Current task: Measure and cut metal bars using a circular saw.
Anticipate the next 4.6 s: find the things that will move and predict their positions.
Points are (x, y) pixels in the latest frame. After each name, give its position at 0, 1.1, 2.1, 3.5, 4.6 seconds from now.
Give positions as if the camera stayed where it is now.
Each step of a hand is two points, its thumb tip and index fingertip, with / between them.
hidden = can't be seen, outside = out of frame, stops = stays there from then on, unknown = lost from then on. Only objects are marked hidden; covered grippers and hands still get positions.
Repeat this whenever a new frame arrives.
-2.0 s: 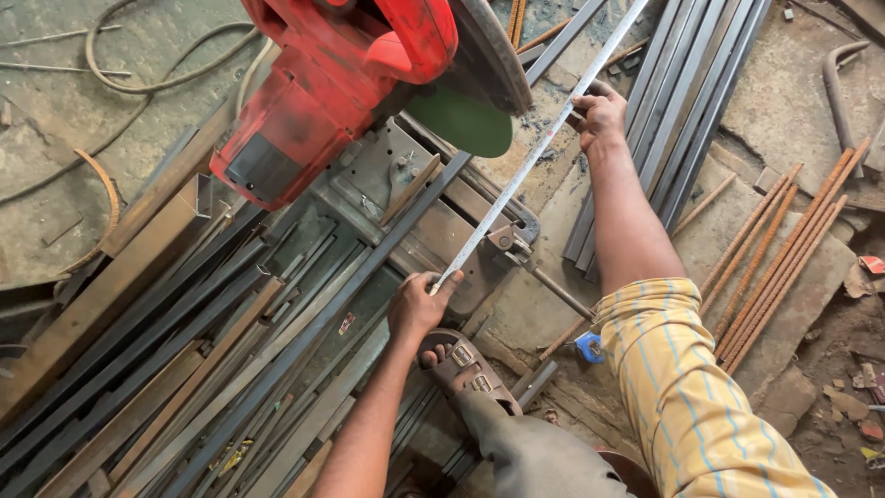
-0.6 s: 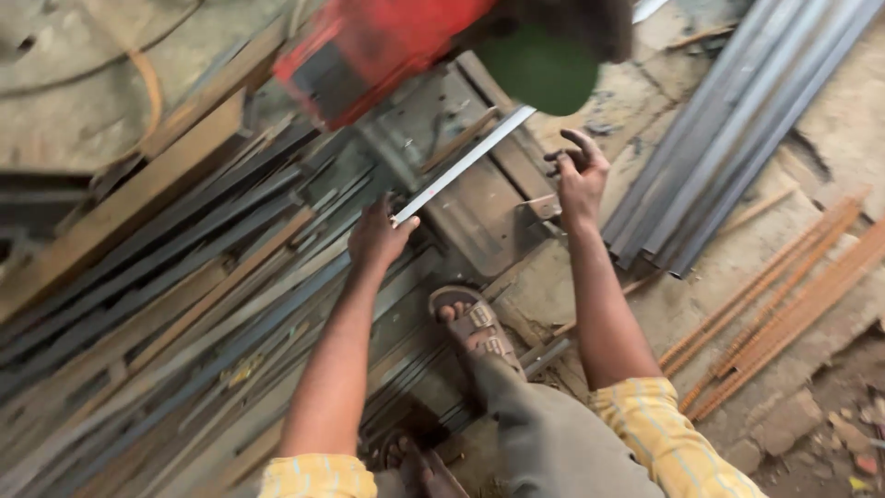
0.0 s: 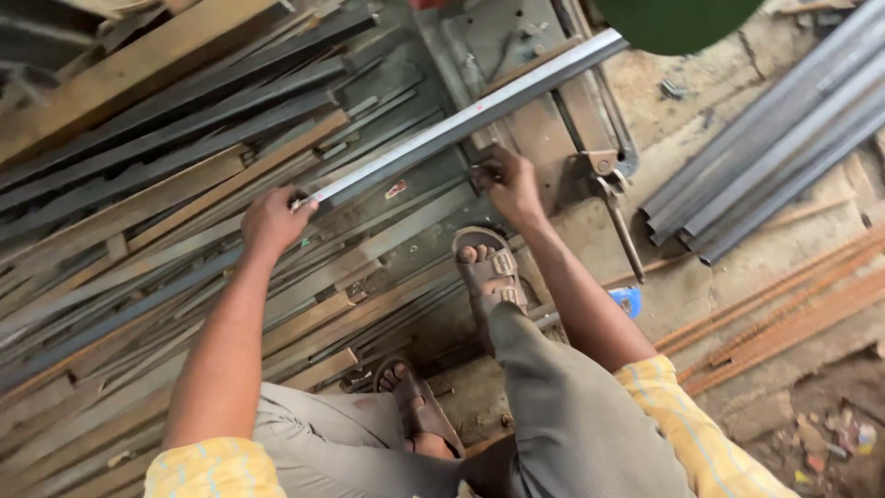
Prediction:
white and green tape measure: (295, 202) (295, 212) (313, 204) (317, 202) (371, 231)
small marking chalk: (478, 166) hidden (393, 167) hidden hidden
left hand: (316, 206)/(298, 192) (314, 212)/(294, 204) (316, 210)/(301, 200) (338, 206)/(308, 182) (393, 212)/(365, 195)
right hand: (485, 177)/(478, 157) (475, 151)/(459, 155) (395, 167)/(391, 162) (514, 140)/(519, 135) (523, 134)/(508, 147)

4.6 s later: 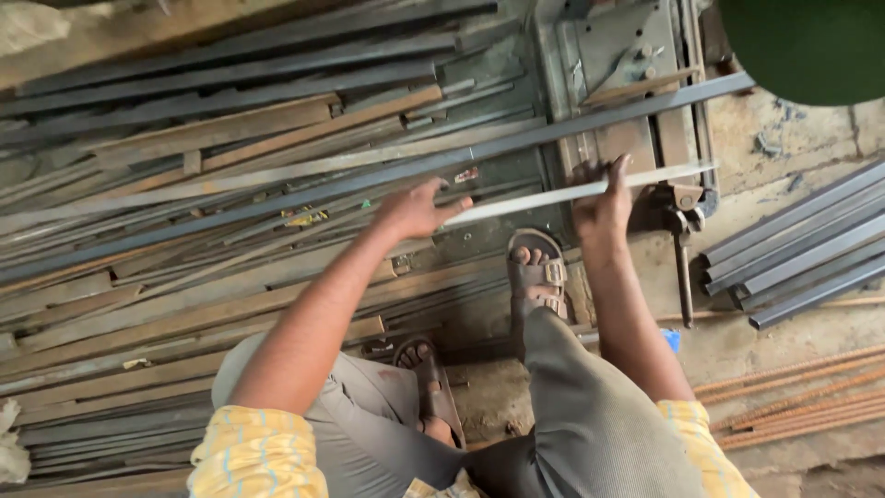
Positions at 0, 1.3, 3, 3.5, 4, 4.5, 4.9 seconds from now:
white and green tape measure: (438, 216) (414, 256) stops
long dark square steel bar: (380, 178) (380, 178) (362, 167) (363, 166) (371, 166) stops
red chop saw: (802, 35) (802, 35) hidden hidden (741, 36) (725, 73) (712, 72)
left hand: (472, 204)/(442, 179) outside (316, 180)/(309, 172) (429, 167)/(430, 135) (339, 181)/(338, 173) (351, 177)/(353, 166) (353, 180)/(355, 168)
right hand: (623, 157)/(601, 166) (618, 171)/(619, 144) unknown

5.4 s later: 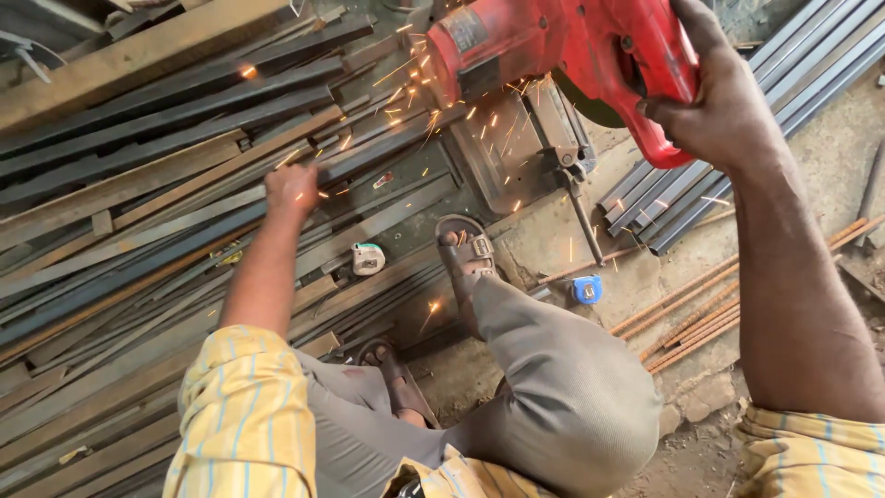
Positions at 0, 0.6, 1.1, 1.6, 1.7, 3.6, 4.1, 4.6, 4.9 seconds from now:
long dark square steel bar: (325, 177) (327, 159) (315, 161) (318, 155) (321, 155) (371, 128) stops
red chop saw: (567, 48) (575, 31) (563, 19) (560, 21) (560, 21) outside outside outside outside
left hand: (306, 185)/(309, 176) (308, 172)/(307, 170) (303, 164)/(302, 166) stops
right hand: (642, 110)/outside (648, 120)/(686, 1) (636, 137)/(671, 32) (630, 138)/(663, 38) (630, 140)/(662, 41) outside outside (734, 58)/(712, 50) (612, 63)/(606, 53)

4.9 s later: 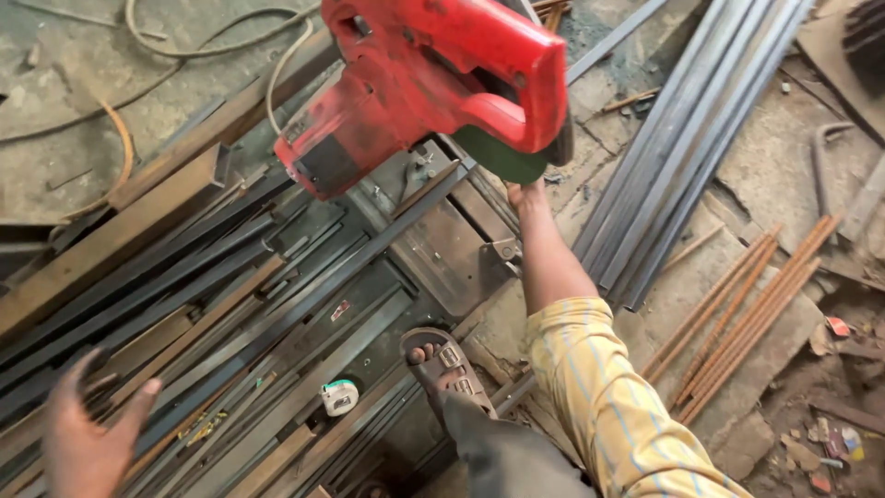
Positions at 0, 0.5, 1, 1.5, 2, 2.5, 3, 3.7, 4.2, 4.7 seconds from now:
long dark square steel bar: (283, 321) (283, 321) (248, 358) (253, 368) (264, 356) (277, 351) (326, 301) (374, 283) stops
short dark square steel bar: (602, 50) (626, 98) hidden hidden hidden hidden hidden hidden hidden hidden
left hand: (155, 389)/(100, 361) (158, 372)/(108, 344) (153, 468)/(118, 433) (151, 456)/(148, 455) (353, 299)/(347, 265) (240, 418)/(225, 380) (217, 386)/(206, 364) (343, 380)/(334, 339) (343, 395)/(353, 361) (348, 404)/(346, 363)
right hand: (527, 148)/(520, 142) (548, 189)/(563, 187) (519, 247)/(512, 234) (446, 255)/(452, 253) (386, 378)/(373, 368) (397, 371)/(385, 368) (398, 356)/(388, 355) (394, 334)/(380, 329) (390, 321)/(378, 316) (397, 321)/(384, 320)

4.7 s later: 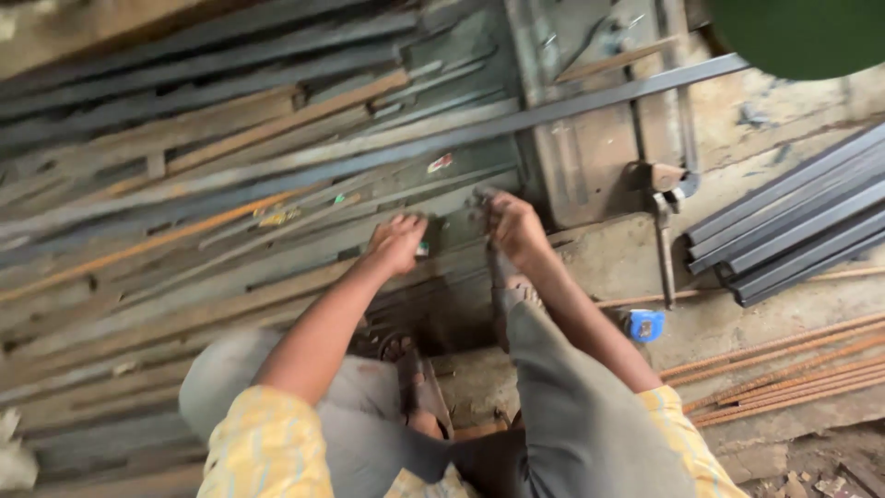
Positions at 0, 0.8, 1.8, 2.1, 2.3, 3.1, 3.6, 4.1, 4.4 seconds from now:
white and green tape measure: (419, 246) (488, 189) (365, 191) (437, 194) (517, 207) (294, 230) (488, 233) (521, 232) (520, 232)
left hand: (409, 261)/(423, 223) (476, 176)/(477, 168) (366, 216)/(367, 164) (464, 212)/(443, 198) (543, 224)/(509, 199) (288, 227)/(285, 200) (492, 240)/(481, 229) (534, 237)/(514, 228) (535, 235)/(513, 226)
right hand: (499, 206)/(483, 198) (478, 207)/(500, 186) outside (743, 210)/(702, 198) (575, 202)/(558, 193) outside outside outside (862, 137)/(881, 119)

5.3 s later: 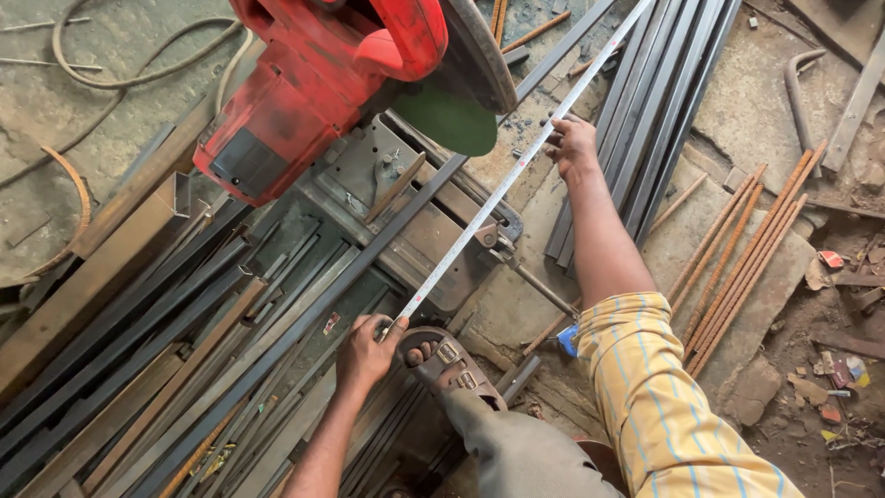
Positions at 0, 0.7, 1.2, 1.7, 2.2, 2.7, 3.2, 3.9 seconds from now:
white and green tape measure: (386, 329) (363, 310) (274, 353) (215, 412) (222, 402) (225, 397) stops
small marking chalk: hidden (529, 158) (505, 173) (374, 260) (317, 296) (288, 324) (286, 324) hidden
left hand: (405, 322)/(385, 324) (387, 305)/(364, 307) (297, 352)/(276, 340) (236, 408)/(212, 399) (234, 401)/(213, 393) (234, 396)/(213, 388) (234, 395)/(212, 388) (237, 396)/(220, 389)
right hand: (555, 120)/(550, 114) (542, 124)/(535, 122) (516, 182)/(509, 168) (379, 266)/(371, 260) (321, 296)/(314, 294) (290, 326)/(286, 323) (288, 324)/(283, 321) (378, 325)/(380, 326)

